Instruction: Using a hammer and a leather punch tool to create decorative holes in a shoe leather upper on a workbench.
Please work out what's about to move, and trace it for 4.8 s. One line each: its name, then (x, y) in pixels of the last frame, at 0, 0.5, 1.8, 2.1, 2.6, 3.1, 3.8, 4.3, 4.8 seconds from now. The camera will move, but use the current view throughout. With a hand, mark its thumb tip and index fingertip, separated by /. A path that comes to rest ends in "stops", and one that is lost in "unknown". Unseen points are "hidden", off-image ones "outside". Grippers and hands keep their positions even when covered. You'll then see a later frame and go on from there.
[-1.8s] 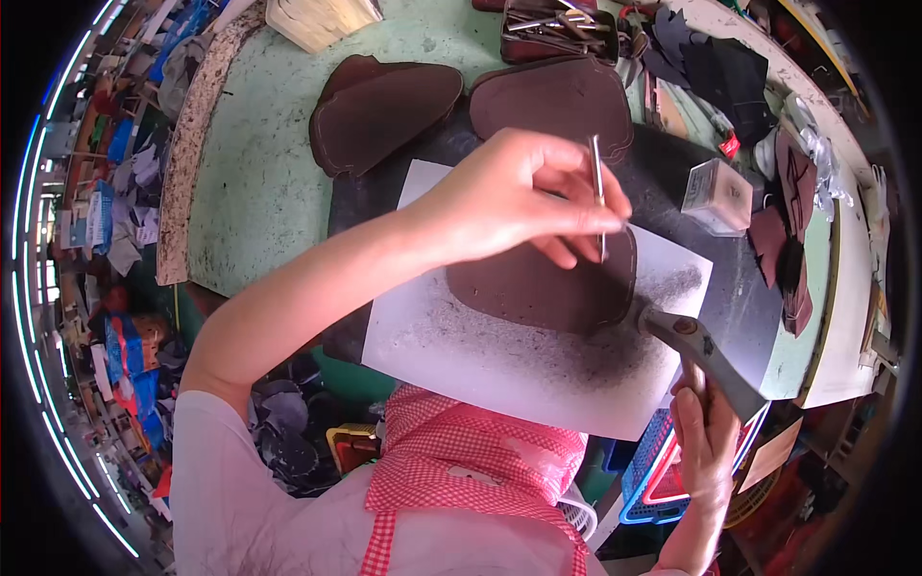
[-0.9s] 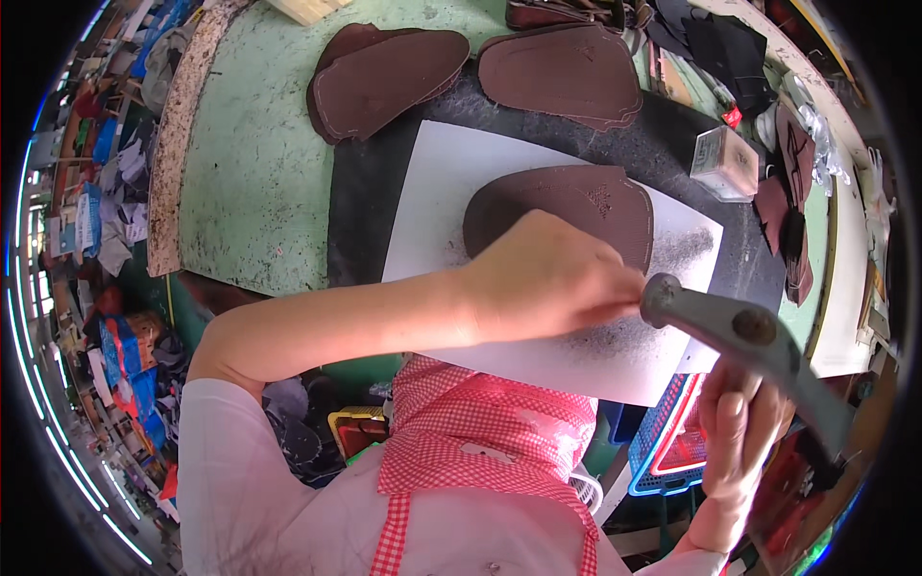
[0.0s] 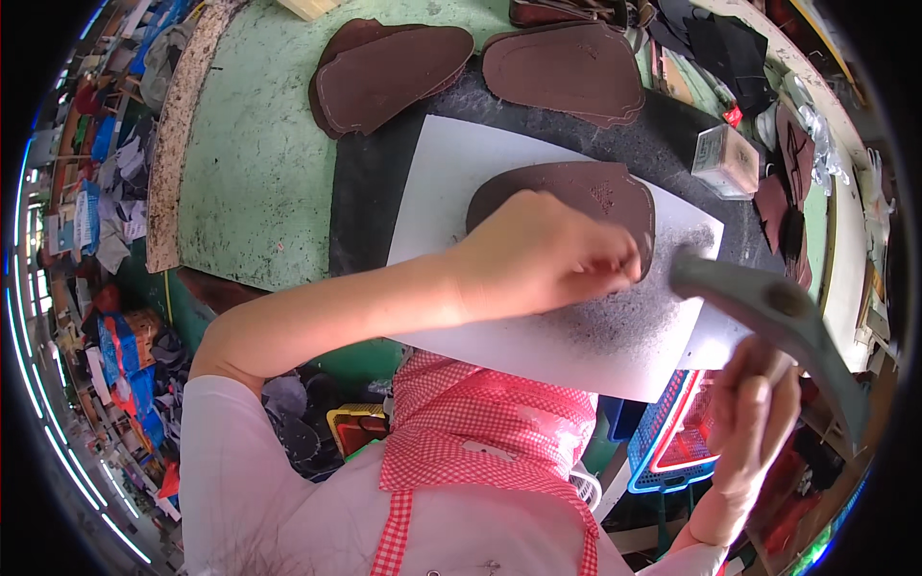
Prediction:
steel hammer with wooden handle: (778, 320) (857, 353) (831, 369) (870, 355) (788, 360) (744, 288) (684, 301) (690, 280) (773, 290)
thin metal leather punch: (622, 265) (633, 250) (608, 271) (611, 249) (592, 278) (569, 239) (551, 278) (544, 276) (540, 223)
left hand: (612, 282)/(618, 268) (619, 282)/(618, 272) (582, 284)/(590, 267) (585, 287)/(592, 266) (566, 285)/(572, 269) (542, 272)/(547, 255) (539, 277)/(545, 262) (524, 272)/(527, 258) (521, 260)/(530, 245)
right hand: (754, 374)/(736, 353) (800, 403)/(779, 403) (687, 446)/(688, 421) (822, 400)/(794, 390) (730, 418)/(726, 384) (731, 354)/(701, 344) (668, 373)/(668, 350) (673, 354)/(662, 320) (737, 378)/(703, 356)

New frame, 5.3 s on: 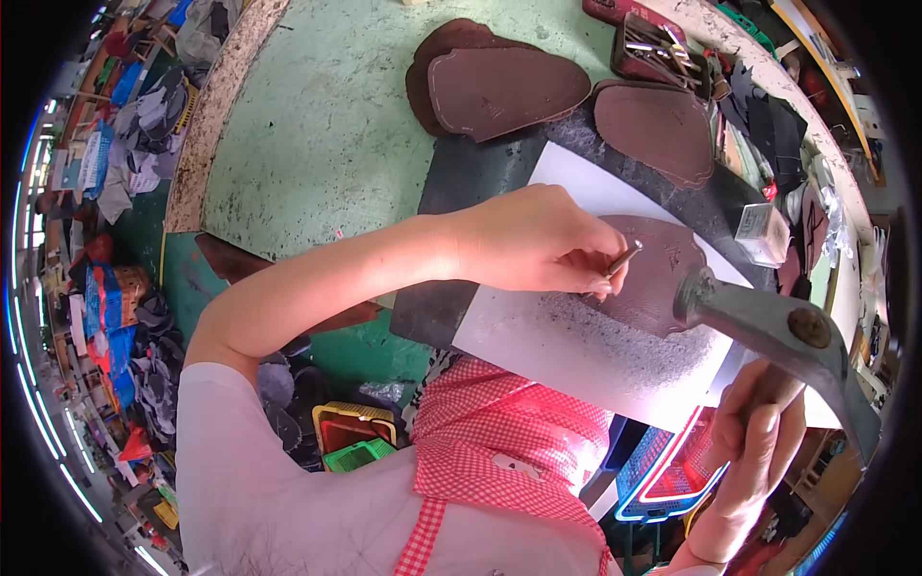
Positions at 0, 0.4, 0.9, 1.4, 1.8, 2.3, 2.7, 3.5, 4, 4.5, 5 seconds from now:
steel hammer with wooden handle: (795, 343) (749, 283) (686, 215) (764, 331) (739, 383) (797, 410) (814, 454) (753, 403) (791, 439) (809, 441) (809, 435)
thin metal leather punch: (621, 262) (605, 201) (609, 284) (794, 208) (748, 180) (676, 206) (705, 316) (695, 337) (700, 350) (698, 329) (693, 330)
brown leather shoe upper: (643, 271) (643, 271) (651, 289) (678, 276) stops
left hand: (602, 295)/(608, 286) (606, 227)/(614, 231) (609, 310)/(614, 300) (782, 216)/(779, 209) (742, 208)/(744, 203) (680, 232)/(684, 225) (698, 341)/(701, 332) (682, 343)/(696, 334) (681, 348)/(690, 334) stops
right hand: (766, 408)/(737, 386) (720, 329)/(727, 288) (706, 247)/(713, 222) (747, 354)/(745, 355) (724, 409)/(726, 412) (768, 436)/(762, 415) (796, 478)/(753, 484) (725, 429)/(730, 413) (793, 479)/(767, 465) (780, 456)/(760, 448) (785, 458)/(761, 439)

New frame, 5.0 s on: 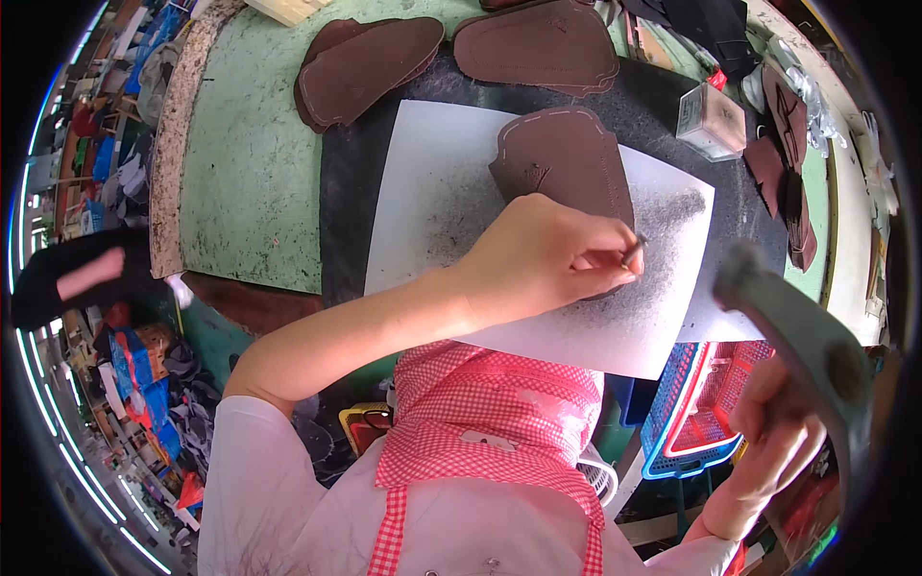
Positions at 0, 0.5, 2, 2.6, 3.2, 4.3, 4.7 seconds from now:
steel hammer with wooden handle: (821, 367) (838, 395) (773, 318) (781, 333) (766, 329) (772, 341) (767, 335)
thin metal leather punch: (632, 252) (647, 272) (599, 233) (630, 228) (629, 237) (630, 257) (630, 249)
left hand: (623, 280)/(631, 261) (623, 290)/(631, 280) (602, 262)/(606, 253) (628, 257)/(634, 250) (629, 266)/(632, 255) (618, 287)/(626, 273) (615, 286)/(626, 270)
right hand: (786, 406)/(757, 378) (772, 434)/(756, 423) (747, 374)/(727, 355) (772, 389)/(762, 337) (750, 378)/(742, 337) (760, 390)/(733, 356) (755, 384)/(730, 354)

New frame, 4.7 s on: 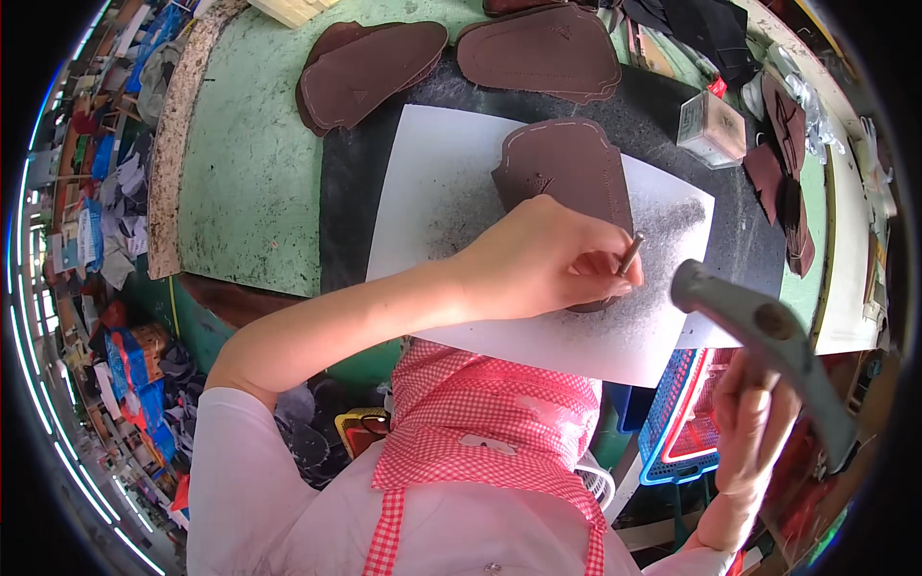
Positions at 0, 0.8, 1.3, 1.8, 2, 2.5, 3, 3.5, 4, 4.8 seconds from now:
steel hammer with wooden handle: (766, 340) (781, 358) (736, 365) (720, 379) (768, 362) (780, 375) (819, 408) (797, 389) (684, 248) (738, 262)
thin metal leather punch: (630, 256) (622, 265) (614, 295) (614, 277) (614, 270) (612, 270) (618, 311) (606, 271) (578, 201) (709, 59)
left hand: (615, 294)/(626, 278) (609, 295)/(616, 286) (604, 308)/(610, 294) (597, 317)/(604, 299) (597, 300)/(603, 290) (599, 299)/(603, 292) (595, 324)/(603, 305) (586, 296)/(592, 293) (578, 228)/(585, 224) (721, 87)/(717, 83)
right hand: (755, 389)/(729, 359) (762, 408)/(734, 378) (706, 404)/(706, 382) (699, 419)/(706, 393) (752, 411)/(724, 391) (755, 424)/(730, 371) (705, 449)/(720, 404) (773, 442)/(744, 408) (639, 291)/(676, 246) (713, 302)/(717, 279)

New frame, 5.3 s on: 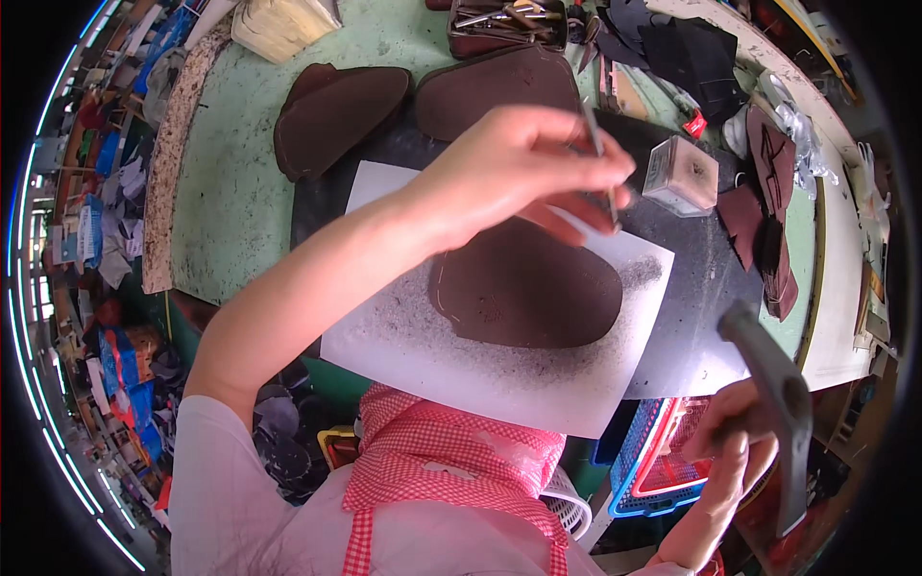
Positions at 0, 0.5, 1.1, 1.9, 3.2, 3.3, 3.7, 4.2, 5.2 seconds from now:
steel hammer with wooden handle: (778, 392) (781, 382) (831, 410) (757, 370) (826, 423) (777, 432) (748, 401) (741, 371) (824, 402)
thin metal leather punch: (601, 166) (614, 281) (633, 307) (610, 283) (597, 301) (601, 332) (586, 332) (563, 295) (555, 300)
left hand: (621, 169)/(622, 170) (599, 313)/(608, 300) (618, 325)/(618, 302) (595, 313)/(604, 300) (579, 332)/(588, 319) (570, 335)/(586, 322) (562, 337)/(572, 321) (545, 326)/(559, 308) (538, 328)/(547, 323)
right hand: (736, 438)/(721, 397) (745, 432)/(747, 379) (758, 453)/(773, 403) (723, 435)/(739, 380) (740, 516)/(740, 490) (730, 438)/(721, 430) (688, 451)/(702, 412) (703, 436)/(704, 393) (782, 498)/(734, 467)

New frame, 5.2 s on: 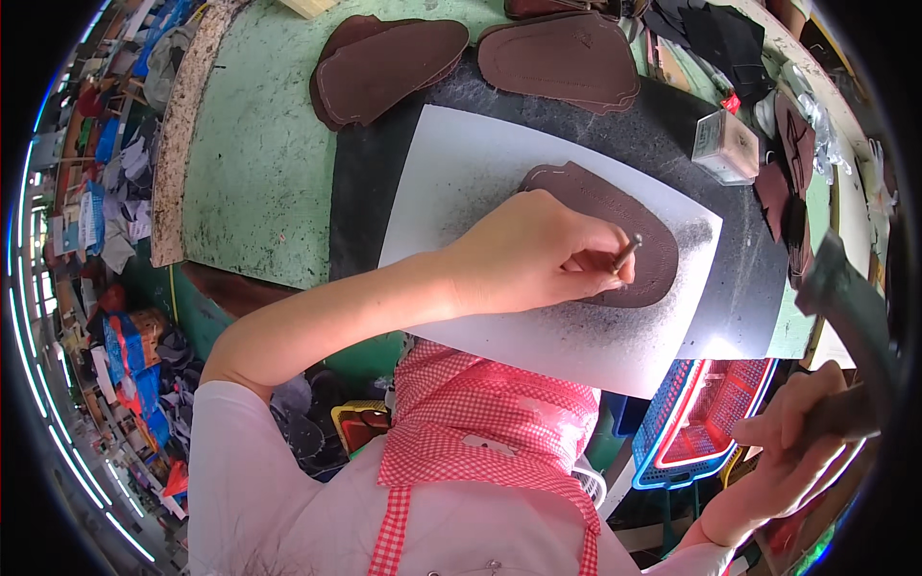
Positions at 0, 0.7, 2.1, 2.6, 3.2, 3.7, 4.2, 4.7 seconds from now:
steel hammer with wooden handle: (862, 348) (822, 371) (835, 323) (761, 337) (824, 297) (816, 322) (709, 312) (799, 349)
thin metal leather punch: (625, 255) (624, 285) (600, 246) (600, 288) (576, 243) (567, 254) (712, 106) (704, 151)
left hand: (610, 283)/(616, 278) (593, 290)/(600, 283) (576, 282)/(583, 268) (559, 284)/(568, 270) (552, 279)/(564, 259) (545, 276)/(552, 264) (705, 129)/(700, 121) (724, 168)/(720, 168)
right hand: (837, 432)/(790, 413) (733, 403)/(734, 397) (776, 422)/(759, 406) (732, 395)/(719, 381) (798, 346)/(770, 310) (693, 424)/(682, 402) (693, 364)/(693, 339) (776, 390)/(779, 351)

